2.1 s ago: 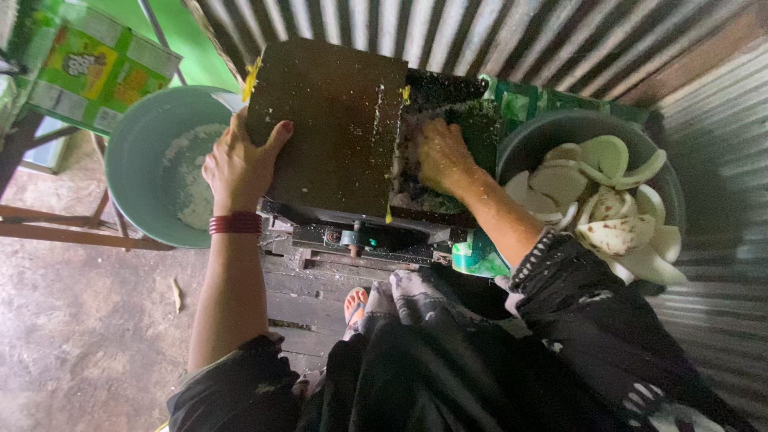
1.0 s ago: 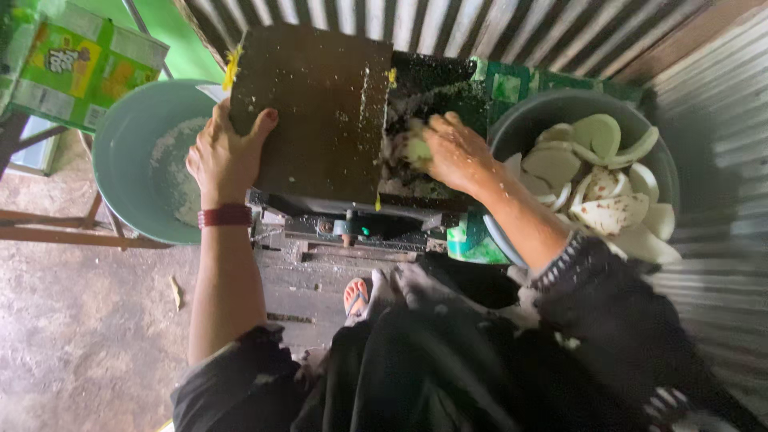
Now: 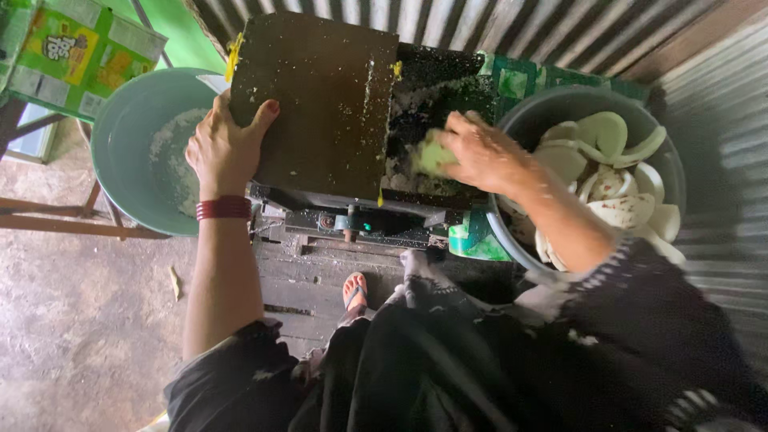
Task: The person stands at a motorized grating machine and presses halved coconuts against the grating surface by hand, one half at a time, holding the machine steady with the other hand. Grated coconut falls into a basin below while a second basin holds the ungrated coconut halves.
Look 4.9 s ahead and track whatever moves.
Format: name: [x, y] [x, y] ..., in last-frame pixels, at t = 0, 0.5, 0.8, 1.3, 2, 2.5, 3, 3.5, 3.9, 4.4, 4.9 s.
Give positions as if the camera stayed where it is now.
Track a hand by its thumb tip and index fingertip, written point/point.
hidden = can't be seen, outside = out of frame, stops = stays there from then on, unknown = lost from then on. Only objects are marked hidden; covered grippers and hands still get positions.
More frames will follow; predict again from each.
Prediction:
white coconut piece with brown specks: [433, 156] [409, 171] [409, 160] [405, 156] [402, 166] [407, 154] [399, 159] stops
right hand: [453, 174]/[441, 147] [411, 191]/[413, 165] [419, 177]/[429, 156] [424, 166]/[422, 156] [407, 189]/[429, 174] [449, 146]/[451, 143] [425, 163]/[419, 150] [406, 158]/[411, 148] [424, 154]/[425, 154] [416, 159]/[423, 154] [408, 163]/[414, 159]

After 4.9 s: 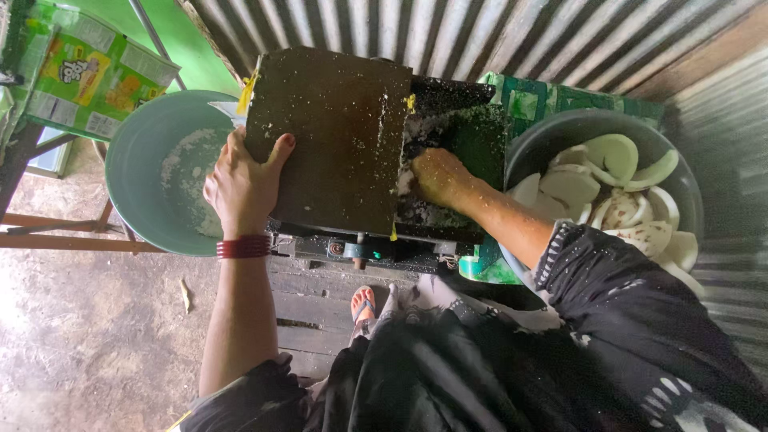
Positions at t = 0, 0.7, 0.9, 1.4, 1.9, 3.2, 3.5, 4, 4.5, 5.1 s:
small white coconut piece: hidden hidden hidden hidden [543, 169] [416, 162] stops
right hand: [418, 185]/[424, 181] [422, 178]/[421, 177] [418, 178]/[419, 177] [407, 178]/[406, 179] [527, 144]/[520, 141] [433, 180]/[416, 147] [422, 180]/[413, 145] [444, 171]/[444, 170] [433, 169]/[424, 156] [446, 169]/[444, 169]

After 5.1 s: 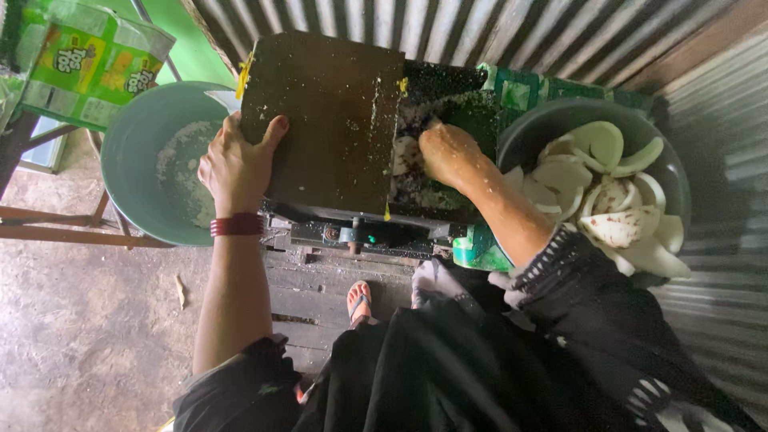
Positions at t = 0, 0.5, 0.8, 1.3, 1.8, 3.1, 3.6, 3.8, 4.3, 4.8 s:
large curved white coconut piece: [598, 144] [598, 144] [598, 144] [598, 144] [598, 144] [531, 113] [409, 130] [406, 131] [406, 130] [409, 137]
right hand: [440, 158]/[438, 157] [433, 164]/[431, 159] [423, 164]/[420, 159] [411, 166]/[409, 169] [479, 117]/[472, 117] [527, 135]/[535, 81] [432, 142]/[412, 105] [426, 142]/[416, 122] [425, 155]/[430, 133] [427, 157]/[422, 134]

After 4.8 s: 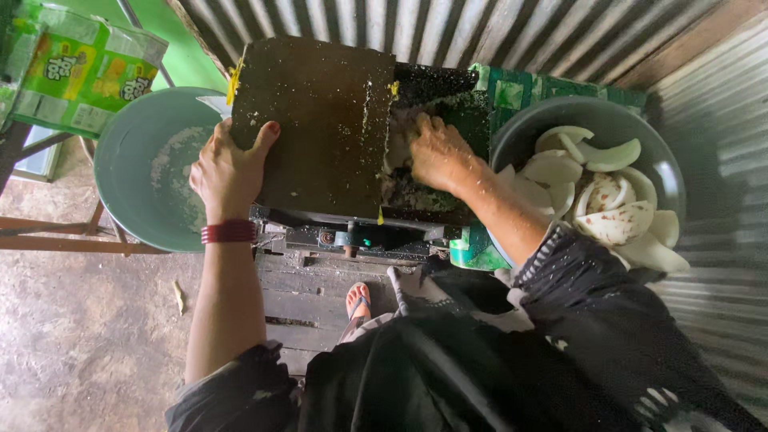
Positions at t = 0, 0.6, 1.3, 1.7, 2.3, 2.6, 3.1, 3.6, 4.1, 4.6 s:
large curved white coconut piece: [403, 139] [406, 146] [396, 157] [405, 154] [407, 154] [404, 158] [399, 153] [402, 157] [400, 154] [407, 156]
right hand: [421, 159]/[416, 136] [419, 167]/[418, 121] [411, 168]/[412, 170] [422, 149]/[431, 162] [440, 159]/[437, 154] [428, 161]/[428, 155] [415, 162]/[418, 158] [432, 159]/[431, 159] [422, 158]/[418, 152] [430, 164]/[429, 154]

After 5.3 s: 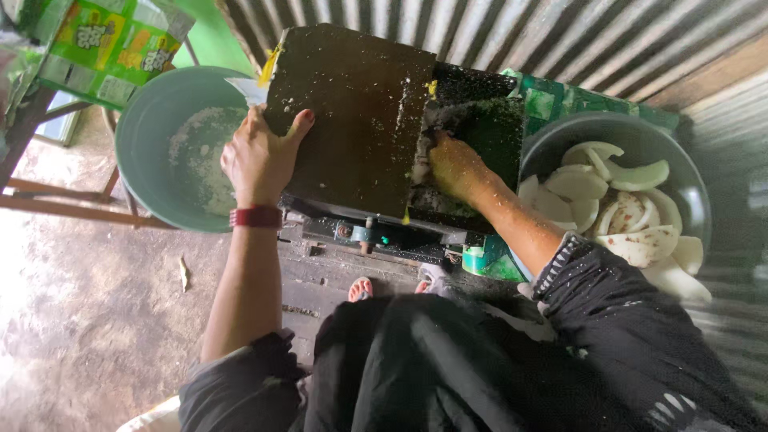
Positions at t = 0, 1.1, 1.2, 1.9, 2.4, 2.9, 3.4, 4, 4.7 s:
brown-spotted coconut wedge: hidden hidden hidden hidden hidden hidden [567, 187] [465, 151] [441, 165]
left hand: [312, 115]/[263, 109] [328, 96]/[294, 107] [326, 97]/[290, 103] [314, 114]/[263, 111] [314, 114]/[261, 110] [302, 117]/[255, 118] [305, 112]/[251, 110] [309, 112]/[263, 114] [310, 112]/[263, 111]
right hand: [441, 169]/[439, 163] [453, 143]/[459, 143] [447, 142]/[452, 140] [438, 161]/[434, 160] [426, 163]/[422, 159] [529, 124]/[524, 114] [545, 214]/[548, 192] [498, 141]/[498, 124] [433, 186]/[448, 136]

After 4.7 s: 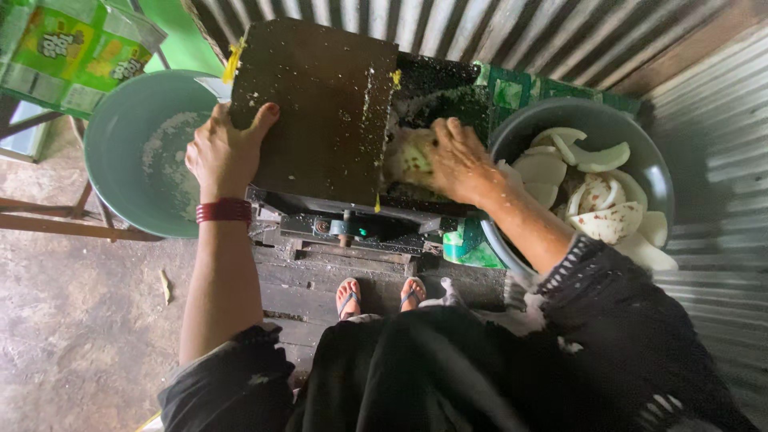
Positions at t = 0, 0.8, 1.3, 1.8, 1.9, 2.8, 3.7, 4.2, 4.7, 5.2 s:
right hand: [407, 178]/[418, 127] [406, 174]/[406, 135] [400, 172]/[414, 123] [421, 167]/[417, 147] [421, 170]/[417, 149] [420, 172]/[420, 160] [421, 172]/[427, 164] [410, 176]/[415, 163] [424, 164]/[428, 157] [420, 166]/[423, 156]

